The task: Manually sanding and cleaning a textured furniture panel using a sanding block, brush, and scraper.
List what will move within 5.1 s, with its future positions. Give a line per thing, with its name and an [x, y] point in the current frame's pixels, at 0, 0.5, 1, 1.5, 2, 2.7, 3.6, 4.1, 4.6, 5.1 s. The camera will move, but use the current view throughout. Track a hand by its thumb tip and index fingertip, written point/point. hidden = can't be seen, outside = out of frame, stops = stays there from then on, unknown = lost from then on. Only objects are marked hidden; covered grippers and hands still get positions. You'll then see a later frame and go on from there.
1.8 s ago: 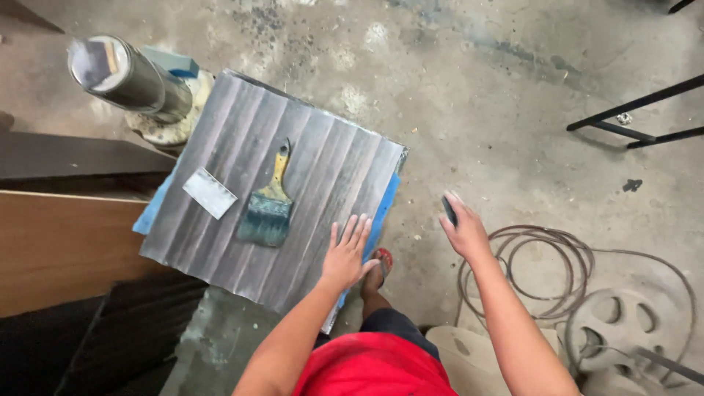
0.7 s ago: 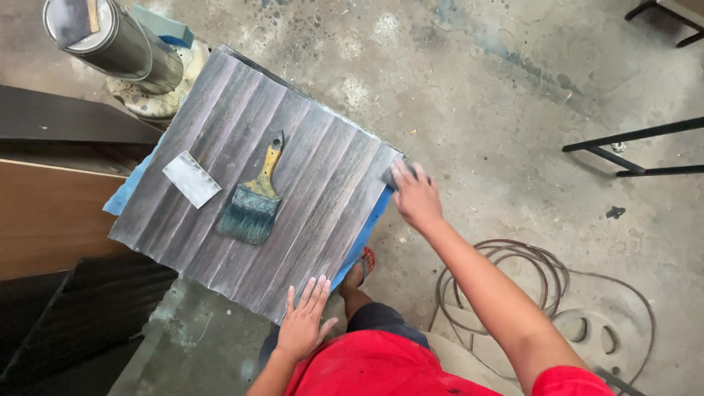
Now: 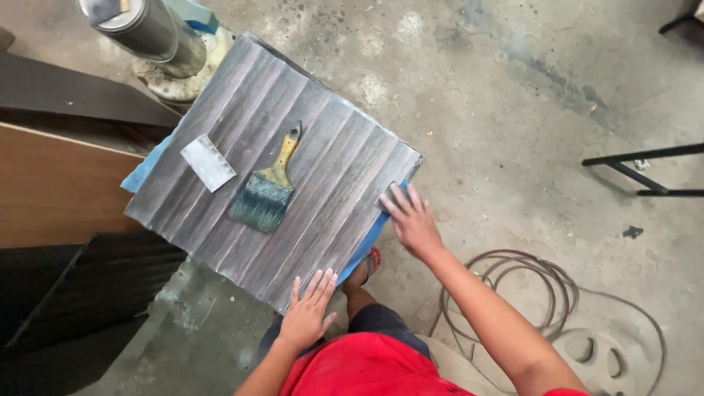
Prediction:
folded grey sandpaper pad: [394, 196] [349, 279] [393, 254] [332, 308] [360, 321] [424, 301] [557, 231] [538, 243] [500, 152] [504, 122]
left hand: [336, 312]/[335, 277] [300, 329]/[308, 296] [316, 328]/[315, 327] [245, 313]/[243, 302] [257, 279]/[239, 277] [279, 305]/[282, 308] [405, 163]/[402, 135] [358, 111]/[345, 91] [386, 117]/[383, 109] [333, 82]/[329, 72]
right hand: [394, 214]/[382, 191] [358, 297]/[341, 274] [389, 258]/[391, 244] [323, 314]/[330, 301] [371, 343]/[367, 338] [417, 316]/[424, 309] [550, 241]/[555, 248] [534, 251]/[540, 260] [497, 153]/[501, 162] [502, 123]/[506, 132]

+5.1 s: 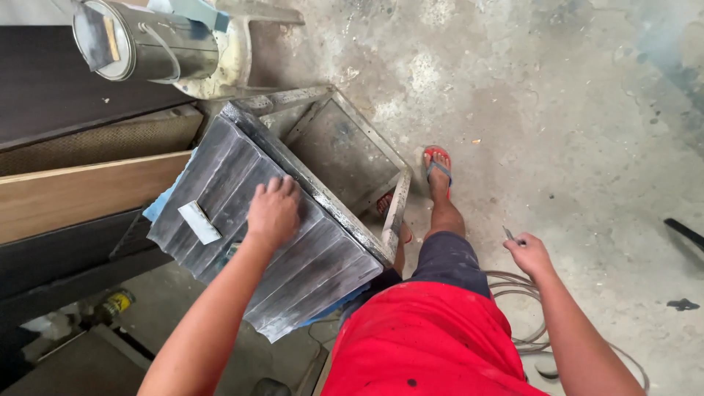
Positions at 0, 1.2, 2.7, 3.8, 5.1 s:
folded grey sandpaper pad: [510, 235] [322, 199] [310, 197] [302, 194] [302, 194]
left hand: [294, 214]/[296, 194] [291, 236]/[281, 216] [340, 261]/[290, 240] stops
right hand: [503, 241]/[509, 245] [325, 213]/[316, 194] [317, 214]/[304, 190] stops

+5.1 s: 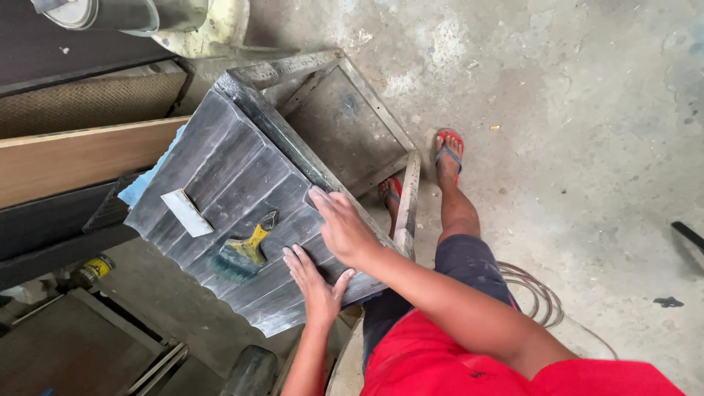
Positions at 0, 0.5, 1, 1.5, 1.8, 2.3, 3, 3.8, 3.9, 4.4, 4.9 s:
folded grey sandpaper pad: [313, 199] [322, 207] [284, 170] [279, 165] [257, 143] [214, 97] [267, 146] [364, 260] [370, 265] [469, 301] [362, 286]
left hand: [353, 270]/[295, 248] [353, 271]/[294, 248] [353, 269]/[294, 247] [350, 269]/[293, 247] [350, 269]/[293, 247] [351, 269]/[293, 247] [351, 271]/[292, 248] [354, 282]/[291, 253] [354, 283]/[290, 255] [399, 302]/[373, 256] [362, 298]/[324, 267]
right hand: [328, 224]/[313, 194] [338, 227]/[319, 200] [300, 195]/[284, 165] [292, 186]/[274, 154] [270, 165]/[254, 134] [232, 124]/[212, 90] [279, 166]/[265, 140] [380, 284]/[359, 255] [388, 291]/[366, 262] [478, 308]/[463, 286] [371, 301]/[353, 278]

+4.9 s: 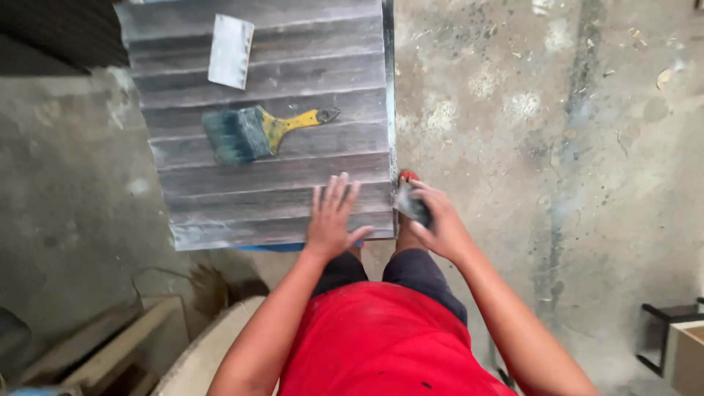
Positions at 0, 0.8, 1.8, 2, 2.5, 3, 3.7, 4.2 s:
folded grey sandpaper pad: [412, 206] [431, 182] outside [392, 5] [389, 15] [394, 51] [392, 125] [389, 159]
left hand: [373, 231]/[361, 185] [372, 217]/[357, 180] [370, 215]/[358, 181] [371, 214]/[358, 179] [372, 215]/[359, 179] [372, 215]/[359, 178] [369, 220]/[355, 184] [366, 276]/[342, 242]
right hand: [412, 223]/[408, 196] [437, 197]/[423, 181] [385, 7]/outside [392, 16]/outside [386, 29]/[381, 5] [395, 65]/[380, 50] [393, 137]/[382, 121] [391, 171]/[382, 155]

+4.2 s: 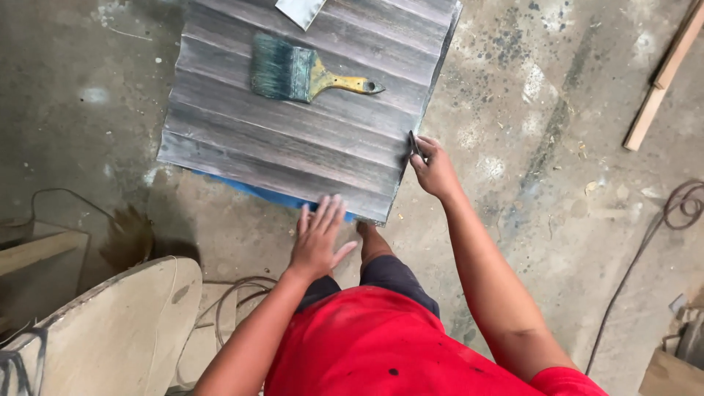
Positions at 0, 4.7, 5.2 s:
yellow-handled paintbrush: [308, 75] [332, 16] outside
white rectangular scraper: [300, 9] outside outside
left hand: [356, 245]/[345, 205] outside outside

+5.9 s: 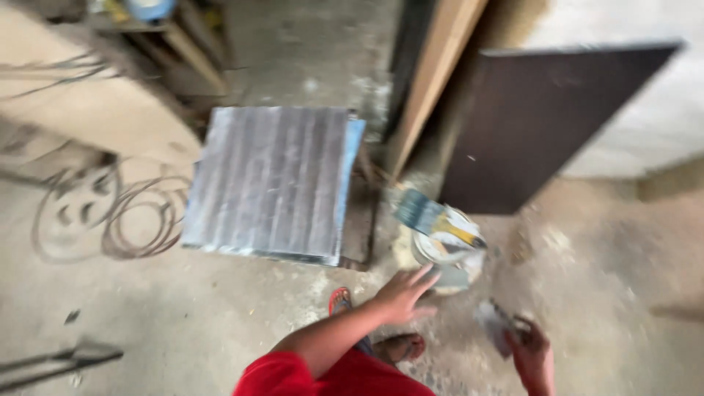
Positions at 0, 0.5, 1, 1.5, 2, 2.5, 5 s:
grey fluted wooden panel: [269, 181] [269, 181] [265, 179] [261, 178] [255, 171] [268, 135] [187, 167]
folded grey sandpaper pad: [497, 327] [456, 234] [450, 235] [450, 235] [450, 235] [450, 235] [449, 228]
left hand: [434, 311]/[440, 273] [252, 267]/[239, 253] [191, 211]/[179, 209] [189, 201]/[190, 210] [171, 191]/[170, 209] [109, 137]/[133, 137] [96, 142]/[87, 140]
right hand: [507, 335]/[515, 319] [458, 245]/[472, 234] [314, 223]/[333, 216] [290, 200]/[320, 204] [310, 192]/[312, 209] [367, 184]/[372, 187] [440, 237]/[462, 226]

